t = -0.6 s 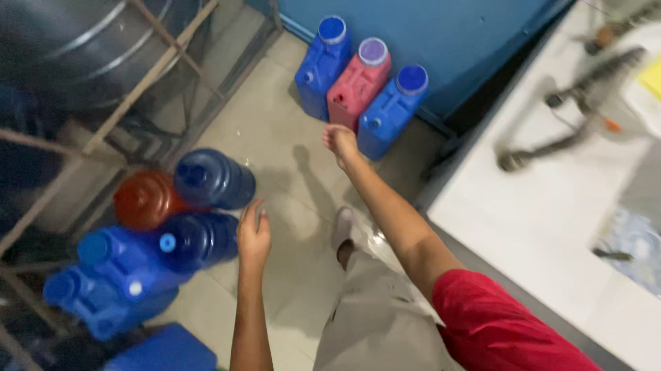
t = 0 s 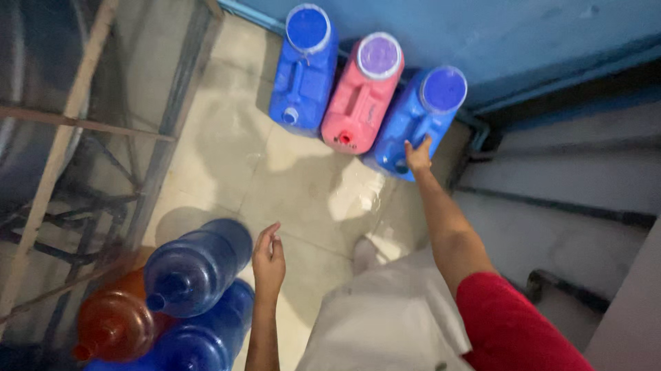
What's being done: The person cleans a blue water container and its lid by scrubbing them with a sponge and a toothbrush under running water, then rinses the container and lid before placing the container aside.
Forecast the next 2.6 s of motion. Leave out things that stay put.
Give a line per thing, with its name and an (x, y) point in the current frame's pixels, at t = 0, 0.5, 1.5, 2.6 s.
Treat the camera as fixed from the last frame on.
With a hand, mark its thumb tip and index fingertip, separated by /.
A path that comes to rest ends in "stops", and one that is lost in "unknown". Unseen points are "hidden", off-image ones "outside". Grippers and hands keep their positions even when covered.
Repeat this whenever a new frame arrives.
blue rectangular water container with blue lid: (418, 122) (382, 156) (390, 95) (467, 105)
left hand: (274, 239)/(276, 225) (253, 246)/(254, 234) (241, 218)/(242, 198) (429, 132)/(421, 120)
right hand: (404, 132)/(431, 125) (368, 135)/(373, 135) (488, 60)/(484, 51) (429, 82)/(432, 87)

